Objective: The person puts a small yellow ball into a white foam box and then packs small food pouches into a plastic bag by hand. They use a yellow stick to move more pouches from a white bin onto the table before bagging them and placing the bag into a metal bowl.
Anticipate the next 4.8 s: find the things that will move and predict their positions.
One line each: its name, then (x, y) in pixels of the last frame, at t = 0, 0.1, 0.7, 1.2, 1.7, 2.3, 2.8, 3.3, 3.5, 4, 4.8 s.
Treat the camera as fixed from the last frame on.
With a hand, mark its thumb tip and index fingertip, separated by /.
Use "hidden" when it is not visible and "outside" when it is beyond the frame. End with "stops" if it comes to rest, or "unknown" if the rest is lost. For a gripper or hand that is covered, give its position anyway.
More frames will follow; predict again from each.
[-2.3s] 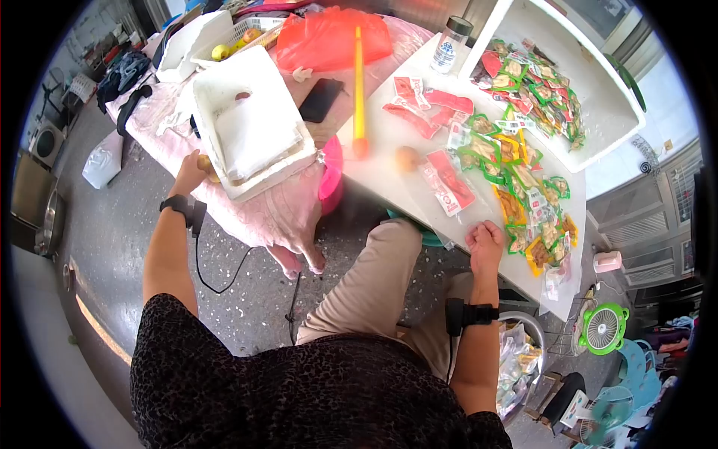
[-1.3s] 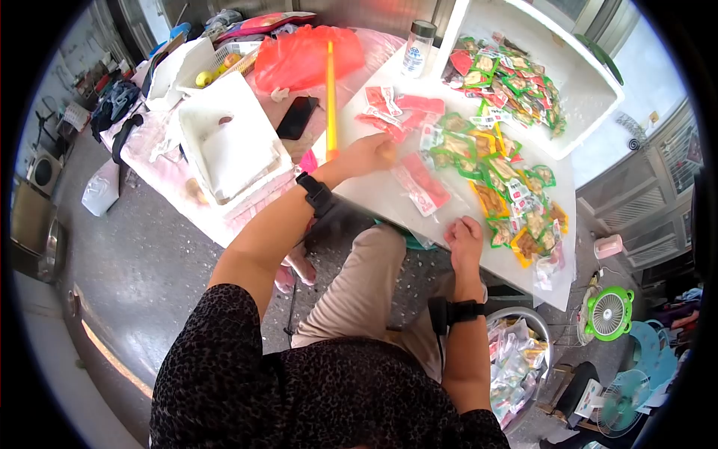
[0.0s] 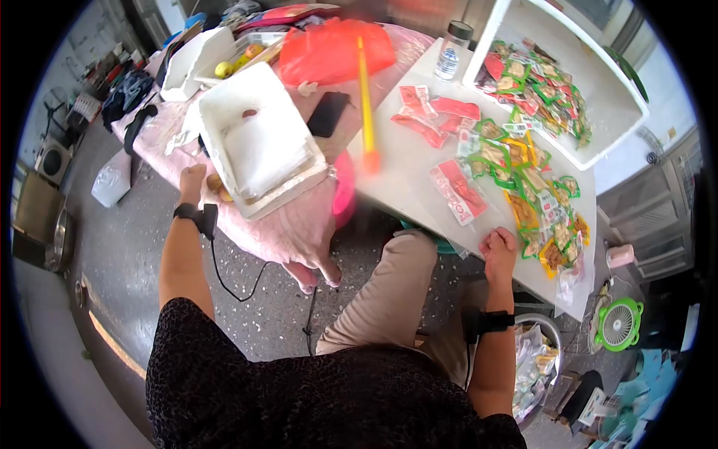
red and white food pouch: (418, 129) (418, 129) (418, 129) (418, 129) (424, 118) (504, 236) (503, 257) (498, 259) (500, 253) (456, 219) (439, 203)
left hand: (205, 167)/(201, 168) (206, 166)/(204, 168) (196, 138)/(182, 132) (414, 142)/(421, 127) (415, 122)/(417, 117) (485, 241)/(496, 227) (474, 239)/(471, 238) (477, 240)/(474, 238) (487, 248)/(488, 245) (482, 253)/(484, 249) (466, 259)/(472, 237)
right hand: (495, 233)/(496, 228) (494, 233)/(495, 228) (490, 230)/(492, 224) (501, 241)/(502, 236) (505, 239)/(503, 235) (515, 259)/(517, 248) (515, 280)/(519, 269) (509, 280)/(511, 269) (511, 272)/(512, 260) (486, 247)/(485, 245) (470, 246)/(465, 240)

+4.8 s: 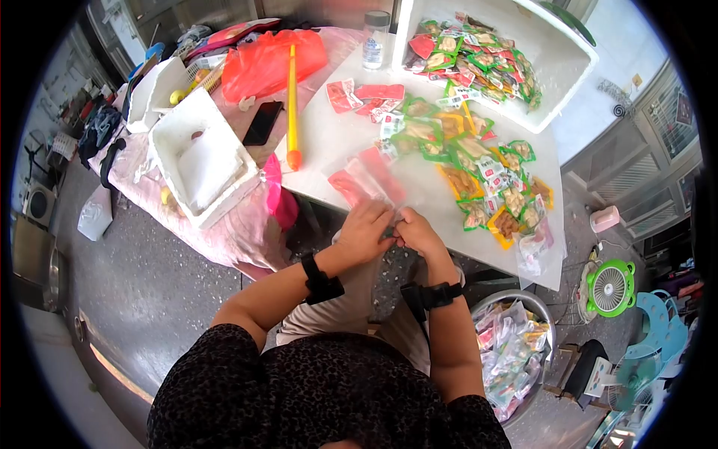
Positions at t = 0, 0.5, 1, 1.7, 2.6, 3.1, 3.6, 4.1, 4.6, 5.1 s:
clear plastic bag: (368, 183) (366, 178) (366, 178) (366, 178) (363, 178) (361, 174) (369, 188) (374, 190) (375, 190) (405, 167)
red and white food pouch: (357, 186) (356, 182) (356, 182) (356, 182) (350, 179) (347, 174) (352, 189) hidden hidden hidden
red and white food pouch: (343, 95) (343, 95) (344, 93) (330, 97) (432, 207) (430, 232) (414, 225) (381, 192) (380, 188) hidden
left hand: (390, 237)/(393, 214) (375, 147)/(374, 132) (344, 115)/(342, 113) (338, 115)/(335, 114) (396, 234)/(395, 216) (384, 215)/(384, 207) (394, 227)/(394, 221) (395, 238)/(398, 231) (387, 245)/(398, 224) (376, 169)/(384, 167)
right hand: (398, 225)/(395, 219) (426, 214)/(428, 205) (427, 215)/(429, 207) (427, 215)/(428, 208) (444, 231)/(441, 215) (446, 247)/(443, 236) (430, 232)/(425, 222) (405, 218)/(404, 213) (415, 212)/(418, 205) (441, 206)/(459, 183)

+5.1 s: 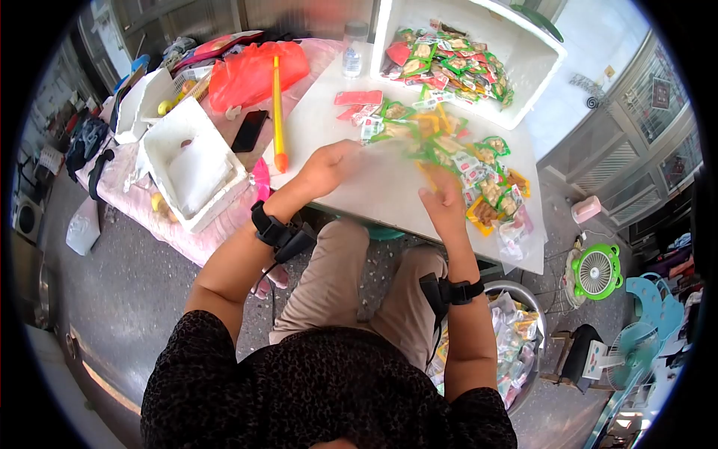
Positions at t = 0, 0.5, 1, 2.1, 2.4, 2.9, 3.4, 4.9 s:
clear plastic bag: (385, 161) (391, 253) (499, 319) (484, 408) (488, 408) hidden hidden hidden
left hand: (359, 160)/(366, 159) (401, 233)/(409, 231) (351, 241)/(358, 231) (343, 234)/(348, 226) (340, 234)/(345, 226) (337, 232)/(340, 224) (205, 171)/(198, 157) (370, 213)/(365, 206)
right hand: (420, 193)/(435, 172) (433, 255)/(439, 249) (524, 332)/(524, 331) (504, 416)/(502, 418) (489, 418)/(487, 419) (498, 339)/(496, 337) (435, 270)/(438, 263) (370, 201)/(367, 204)

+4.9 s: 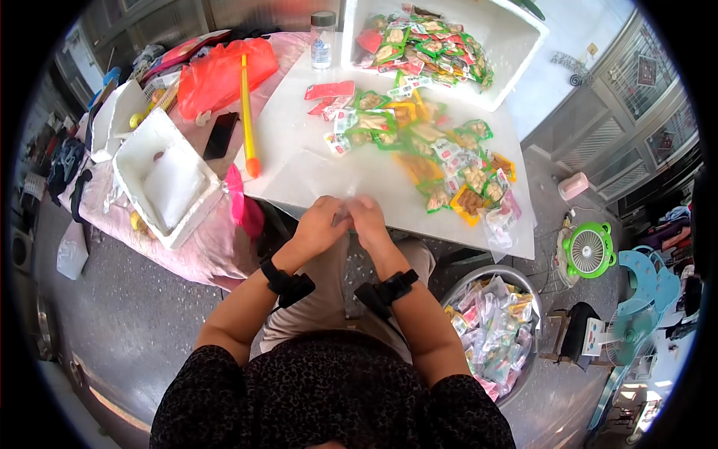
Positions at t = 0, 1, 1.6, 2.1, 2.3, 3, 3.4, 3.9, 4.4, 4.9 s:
clear plastic bag: (331, 183) (326, 179) (323, 178) (320, 180) (324, 177) (333, 180) (331, 174) (351, 176) stops
green food pouch: (438, 196) (438, 196) (391, 198) (400, 206) (393, 216) (362, 198) (339, 181) (346, 177) stops
green food pouch: (350, 138) (350, 138) (350, 138) (350, 138) (350, 138) (350, 138) (350, 138) (350, 138) (369, 119) (401, 189)
left hand: (347, 215)/(341, 207) (336, 205)/(335, 203) (350, 202)/(349, 197) (356, 202)/(350, 198) (360, 202)/(354, 194) (363, 212)/(372, 192) (367, 212)/(375, 195) (358, 160)/(356, 144) (356, 116)/(354, 113) (414, 229)/(414, 219)
right hand: (347, 201)/(344, 204) (375, 198)/(383, 190) (411, 190)/(426, 177) (413, 212)/(418, 215) (408, 216)/(413, 216) (382, 203)/(378, 192) (372, 197)/(370, 193) (396, 197)/(398, 191) (398, 196)/(399, 191) (415, 203)/(404, 197)

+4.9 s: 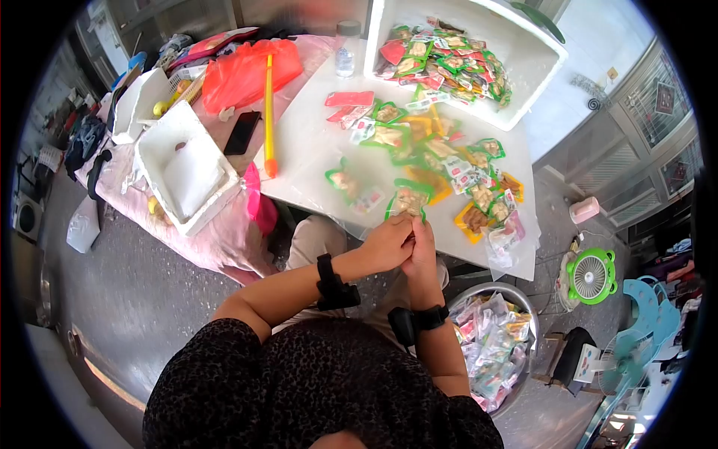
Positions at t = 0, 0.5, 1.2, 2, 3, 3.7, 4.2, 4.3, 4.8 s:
clear plastic bag: (350, 189) (343, 191) (344, 193) (337, 197) (367, 209) (415, 302) (507, 342) (497, 347) (490, 343)
green food pouch: (352, 186) (349, 187) (340, 189) (324, 196) hidden hidden hidden hidden hidden
green food pouch: (407, 203) (411, 233) (364, 204) (351, 191) hidden hidden hidden hidden hidden
left hand: (415, 242)/(416, 232) (366, 221)/(363, 219) (366, 224)/(367, 221) (353, 232)/(354, 225) (343, 188)/(349, 185) (409, 267)/(424, 257) (337, 261)/(343, 253) stops
right hand: (418, 218)/(409, 210) (420, 243)/(418, 230) (372, 214)/(364, 203) (359, 215)/(355, 211) (410, 215)/(426, 195) (482, 274)/(483, 273) (510, 341)/(509, 343) (501, 346)/(500, 348) (488, 351)/(488, 351)

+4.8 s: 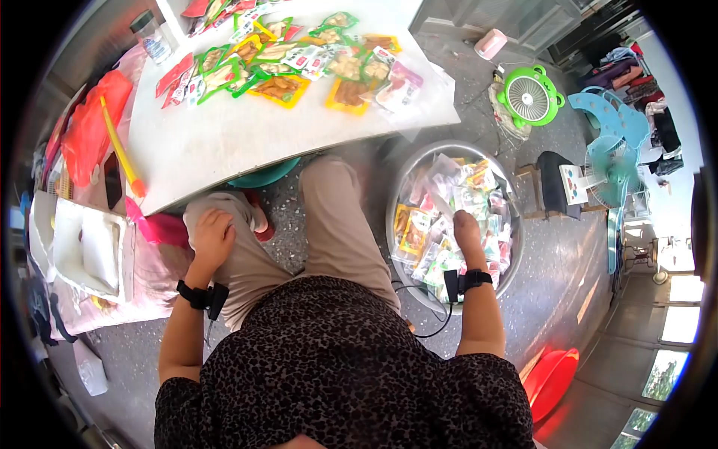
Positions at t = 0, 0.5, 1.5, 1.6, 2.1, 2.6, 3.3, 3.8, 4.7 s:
clear plastic bag: hidden hidden (96, 255) (94, 255) (81, 246) (180, 157) (188, 156) (186, 167) (195, 161)
yellow food pouch: (279, 89) (279, 89) (279, 89) (279, 89) (279, 89) (279, 89) (279, 89) (261, 115) (254, 122)
left hand: (230, 227)/(230, 217) (179, 234)/(174, 225) (99, 264)/(98, 266) (98, 262)/(96, 264) (70, 245)/(77, 245) (213, 159)/(207, 164) (206, 156)/(205, 153) (220, 163)/(217, 153) (239, 156)/(239, 155)
right hand: (456, 218)/(457, 219) (406, 194)/(404, 189) (309, 191)/(304, 182) unknown

